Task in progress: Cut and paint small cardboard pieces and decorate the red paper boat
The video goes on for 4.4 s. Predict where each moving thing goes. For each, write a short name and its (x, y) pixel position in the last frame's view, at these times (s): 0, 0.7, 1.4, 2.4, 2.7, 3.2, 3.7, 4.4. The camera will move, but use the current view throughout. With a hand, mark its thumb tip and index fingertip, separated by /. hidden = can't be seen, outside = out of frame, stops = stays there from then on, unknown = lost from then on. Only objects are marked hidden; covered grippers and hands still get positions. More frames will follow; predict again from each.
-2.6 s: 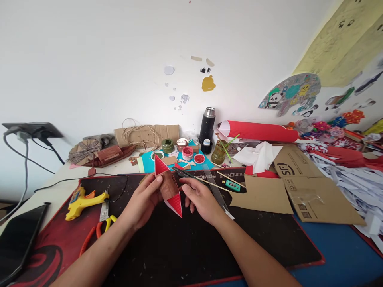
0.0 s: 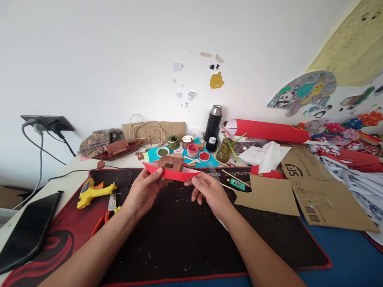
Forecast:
red paper boat with brown canopy: (171, 170) (175, 177) (176, 182) (174, 193) (173, 196) (175, 203) (179, 201) (170, 199)
left hand: (165, 167)/(163, 163) (181, 193)/(176, 161) (180, 187)/(179, 168) unknown
right hand: (192, 176)/(187, 177) (191, 178)/(186, 176) (185, 183)/(182, 180) (195, 173)/(192, 172) (200, 171)/(195, 175) (209, 177)/(203, 180) (208, 197)/(204, 201) (210, 175)/(213, 170)

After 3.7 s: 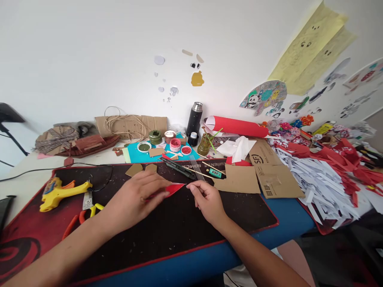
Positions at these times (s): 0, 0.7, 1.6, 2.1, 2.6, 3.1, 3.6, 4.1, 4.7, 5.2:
red paper boat with brown canopy: (163, 190) (154, 191) stops
metal ruler: hidden (204, 185) (202, 187) (207, 200) (171, 221) (175, 214) (181, 216) stops
left hand: (167, 193)/(172, 188) (142, 175)/(147, 173) (141, 174)/(146, 174) (141, 175)/(146, 174) (135, 171)/(139, 171) (132, 170)/(138, 169) (133, 169)/(138, 170) (135, 170)/(139, 172) (153, 197)/(155, 163) (146, 196)/(158, 175)
right hand: (190, 184)/(186, 189) (191, 166)/(194, 162) (193, 166)/(192, 163) (192, 179)/(186, 181) (170, 217)/(166, 218) (176, 199)/(174, 204) (190, 176)/(189, 172) (190, 175)/(191, 170) (190, 175)/(187, 177) (192, 180)/(187, 182)

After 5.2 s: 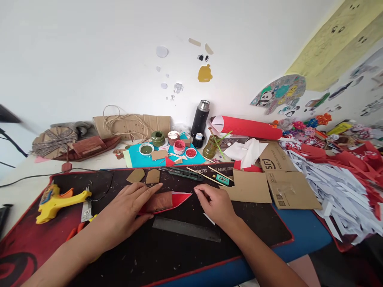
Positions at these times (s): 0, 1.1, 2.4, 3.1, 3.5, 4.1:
short wooden stick: hidden (179, 160) (200, 163) (208, 189) (217, 202) (220, 197)
left hand: (149, 208)/(162, 184) (176, 159)/(171, 161) (203, 169)/(197, 169) (208, 166)/(203, 172) (192, 136)/(188, 139) (226, 179)/(216, 188)
right hand: (198, 189)/(193, 192) (208, 190)/(203, 191) (215, 182)/(208, 186) (215, 183)/(212, 192) (220, 183)/(224, 202) (225, 181)/(224, 198)

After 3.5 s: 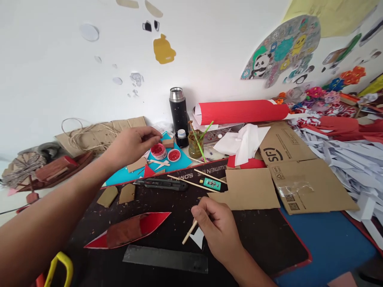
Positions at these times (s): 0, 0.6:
left hand: (161, 139)/(161, 142) (207, 191)/(197, 204)
right hand: (192, 204)/(204, 226) (199, 200)/(203, 221)

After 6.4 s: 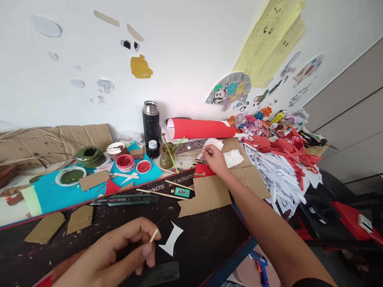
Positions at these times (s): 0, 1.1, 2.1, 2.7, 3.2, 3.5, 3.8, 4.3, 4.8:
short wooden stick: (153, 237) (177, 244) (165, 197) hidden hidden hidden hidden hidden (203, 159)
short wooden stick: (202, 153) (194, 153) (198, 151) (199, 153) (203, 154) (207, 154) (209, 160) (208, 165) (213, 174)
left hand: (151, 245)/(156, 244) (192, 252)/(181, 257) (182, 200)/(178, 189) (192, 149)/(190, 151) (196, 145)/(194, 147) (196, 145)/(198, 146) (197, 153)/(198, 154) (189, 169)/(191, 171) (185, 162)/(186, 163)
right hand: (202, 150)/(202, 150) (198, 153)/(196, 154) (206, 154)/(200, 150) (201, 155)/(195, 152) (208, 157)/(202, 164) (212, 155)/(208, 163) (214, 160)/(212, 170) (212, 164)/(211, 176) (216, 176)/(215, 193)

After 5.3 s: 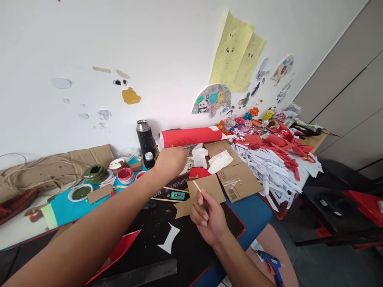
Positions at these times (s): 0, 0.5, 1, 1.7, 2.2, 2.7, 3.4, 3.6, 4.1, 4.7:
short wooden stick: (177, 175) (161, 193) (111, 230) (78, 225) (112, 216) (120, 213) (122, 203) (119, 203) (109, 226) (124, 205)
short wooden stick: (197, 187) (188, 195) (128, 223) (108, 219) (121, 215) (126, 205) (123, 212) (122, 215) (116, 232) (124, 220)
left hand: (186, 157)/(183, 159) (173, 194)/(176, 189) (124, 226)/(124, 231) (85, 224)/(104, 210) (114, 220)/(117, 198) (119, 217)/(124, 194) (117, 211)/(119, 208) (106, 208)/(111, 207) (111, 214)/(110, 221) (120, 217)/(124, 204)
right hand: (201, 188)/(201, 204) (192, 195)/(196, 215) (131, 213)/(140, 230) (107, 203)/(114, 213) (116, 209)/(124, 216) (122, 202)/(124, 209) (124, 200)/(128, 208) (121, 204)/(121, 211) (108, 221)/(119, 227) (120, 206)/(126, 214)

